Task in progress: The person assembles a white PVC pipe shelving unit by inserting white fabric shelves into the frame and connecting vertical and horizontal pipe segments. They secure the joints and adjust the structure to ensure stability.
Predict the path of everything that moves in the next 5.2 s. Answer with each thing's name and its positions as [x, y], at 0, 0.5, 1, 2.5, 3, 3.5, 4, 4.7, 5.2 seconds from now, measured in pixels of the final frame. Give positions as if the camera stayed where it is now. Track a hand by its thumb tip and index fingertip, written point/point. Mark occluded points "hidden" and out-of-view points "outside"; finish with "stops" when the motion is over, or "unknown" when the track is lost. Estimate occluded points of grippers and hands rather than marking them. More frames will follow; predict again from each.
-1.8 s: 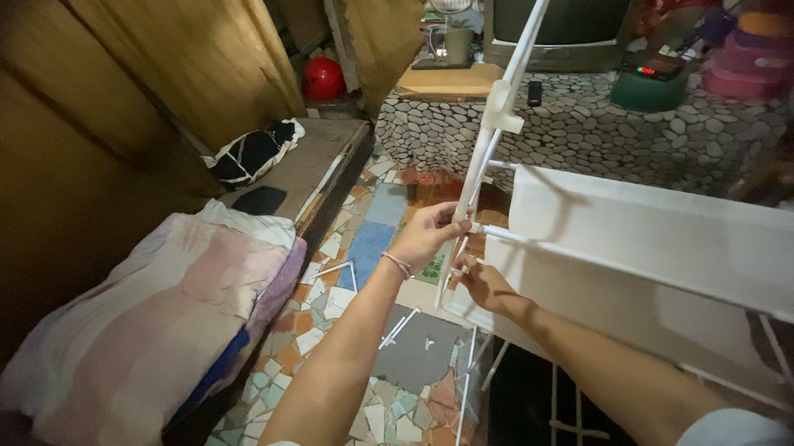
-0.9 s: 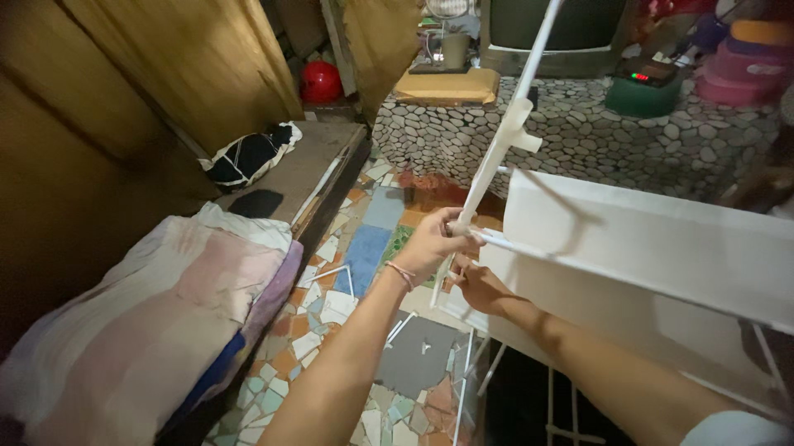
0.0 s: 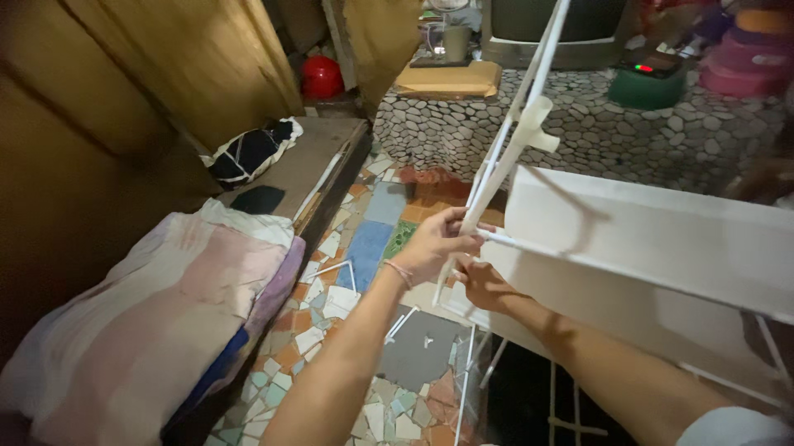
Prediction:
white pipe rack with fabric shelves: [610, 263] [618, 265] [623, 266] [607, 274] [618, 280] [625, 282] [640, 302] [630, 294] [642, 299]
left hand: [472, 240]/[480, 217] [468, 223]/[471, 217] [451, 226]/[458, 233] [458, 269]/[466, 259] [465, 266]/[470, 274] [468, 267]/[473, 273] [494, 217]/[481, 202] [509, 156]/[512, 157] [509, 158]/[505, 153]
right hand: [458, 272]/[457, 270] [459, 272]/[460, 271] [457, 273]/[463, 269] [509, 184]/[510, 184] [496, 176]/[500, 178] [496, 164]/[502, 169] [496, 161]/[503, 170] [498, 173]/[501, 170] [508, 174]/[510, 172]

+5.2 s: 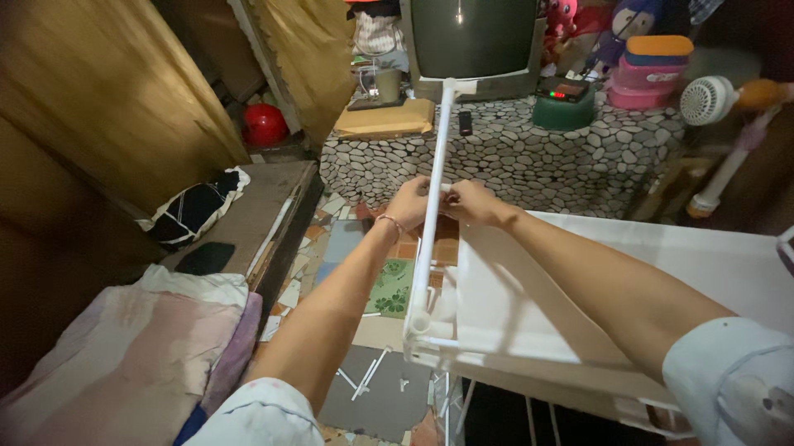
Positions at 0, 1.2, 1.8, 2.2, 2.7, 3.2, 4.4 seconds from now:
left hand: [439, 198]/[436, 192] [429, 191]/[435, 186] [431, 189]/[433, 184] [429, 189]/[432, 187] [429, 188]/[432, 185] [432, 187]/[433, 187] [421, 193]/[419, 197]
right hand: [444, 209]/[447, 207] [446, 194]/[447, 191] [448, 188]/[448, 184] [447, 190]/[445, 184] [447, 191]/[443, 184] [447, 192]/[443, 186] [447, 197]/[446, 192]

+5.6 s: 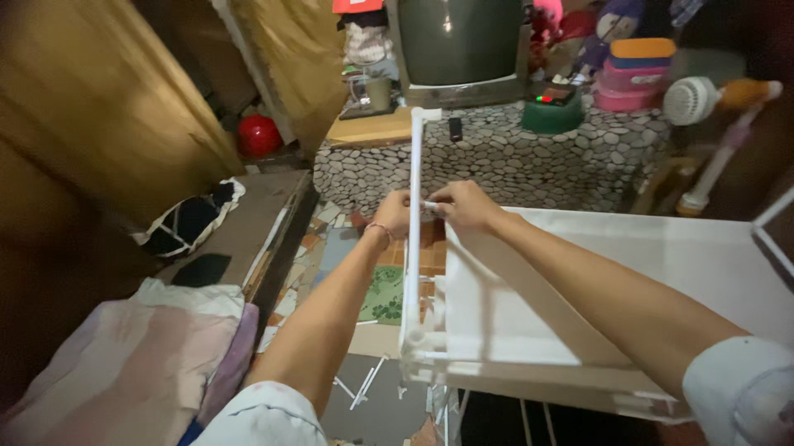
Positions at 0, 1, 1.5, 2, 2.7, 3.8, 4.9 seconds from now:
white pipe rack with fabric shelves: [577, 316] [593, 300] [589, 304] [529, 240] [450, 240] [419, 273] [436, 257]
left hand: [423, 207]/[422, 206] [426, 190]/[424, 181] [445, 180]/[438, 181] [391, 146]/[385, 153] [346, 117]/[351, 140] [394, 99]/[397, 116] [436, 246]/[429, 231]
right hand: [433, 207]/[430, 199] [497, 213]/[494, 213] [609, 324]/[603, 352] [601, 232]/[597, 230] [553, 137]/[558, 148] [432, 212]/[439, 204] [488, 229]/[489, 237]

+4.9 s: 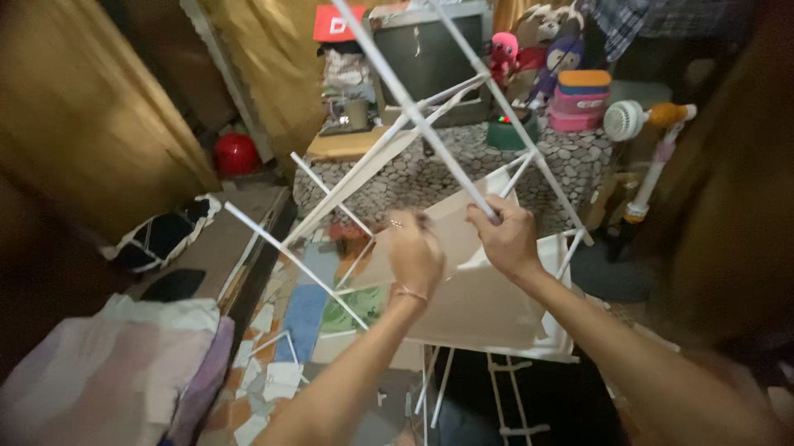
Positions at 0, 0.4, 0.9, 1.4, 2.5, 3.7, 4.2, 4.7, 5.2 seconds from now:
white pipe rack with fabric shelves: [428, 235] [411, 243] [401, 250] [386, 260] [374, 269] [365, 279] [376, 275] [370, 268] [360, 249]
left hand: [427, 227]/[421, 215] [507, 272]/[504, 264] [487, 248]/[499, 240] [467, 225]/[474, 213] [496, 230]/[494, 229] [507, 253]/[522, 232] [519, 275]/[529, 261] [542, 271]/[549, 259] [549, 286]/[543, 280]
right hand: [471, 208]/[473, 217] [476, 199]/[476, 213] [485, 195]/[483, 210] [497, 187]/[495, 202] [504, 209]/[490, 205] [530, 204]/[518, 211] [538, 201]/[523, 202] [530, 166]/[518, 178] [541, 195]/[530, 203]

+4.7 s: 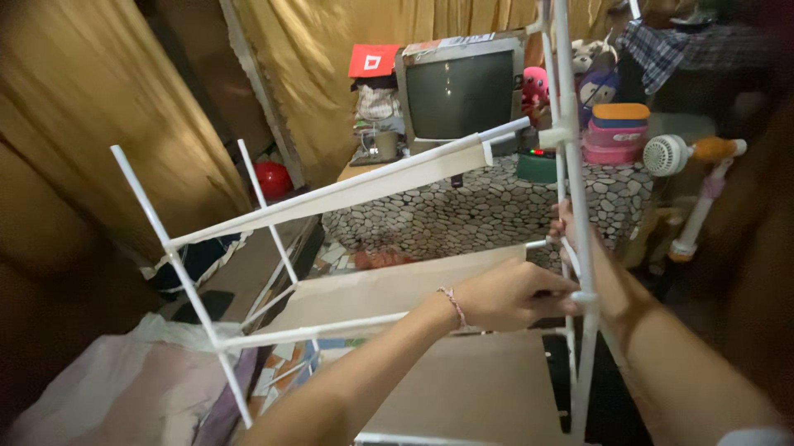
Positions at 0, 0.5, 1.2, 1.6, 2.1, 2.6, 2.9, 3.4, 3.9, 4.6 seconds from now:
white pipe rack with fabric shelves: [397, 295] [388, 275] [371, 257] [372, 284] [366, 287] [367, 291] [367, 295] [365, 295] [359, 277] [407, 272]
left hand: [571, 311]/[580, 299] [578, 328]/[572, 321] [494, 211]/[488, 210] [502, 240]/[503, 234] [504, 243]/[503, 239] [503, 248]/[500, 240] [503, 247]/[503, 243] [504, 249]/[499, 247] [502, 243]/[498, 242] [466, 267]/[480, 258]
right hand: [565, 200]/[552, 211] [577, 230]/[565, 237] [560, 199]/[548, 202] [549, 202]/[535, 206] [546, 204]/[529, 211] [548, 206]/[528, 214] [545, 206]/[527, 211] [537, 208]/[527, 223] [532, 210]/[520, 216] [572, 220]/[565, 218]

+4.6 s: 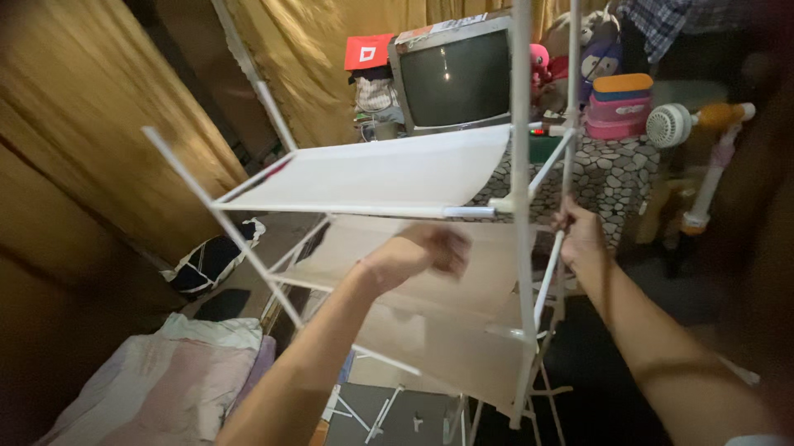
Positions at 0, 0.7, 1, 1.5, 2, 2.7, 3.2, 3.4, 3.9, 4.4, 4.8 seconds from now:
white pipe rack with fabric shelves: [409, 263] [503, 248] [501, 235] [481, 253] [449, 277] [440, 279] [459, 279] [464, 282] [495, 300] [486, 302] [483, 301]
left hand: [459, 251]/[472, 241] [465, 274]/[460, 271] [434, 247]/[440, 246] [402, 260]/[413, 251] [375, 283]/[377, 282] [362, 287]/[361, 284] [368, 273]/[369, 271] [368, 272]/[369, 271] [370, 274]/[375, 268] [371, 258]/[378, 252] [404, 329]/[400, 310]
right hand: [569, 199]/[562, 197] [614, 247]/[605, 250] [602, 248]/[595, 261] [575, 199]/[566, 224] [524, 211]/[500, 233] [477, 230]/[475, 246] [472, 267]/[467, 282] [465, 270]/[460, 285] [453, 297]/[442, 308] [443, 293]/[430, 305] [438, 293]/[430, 301]

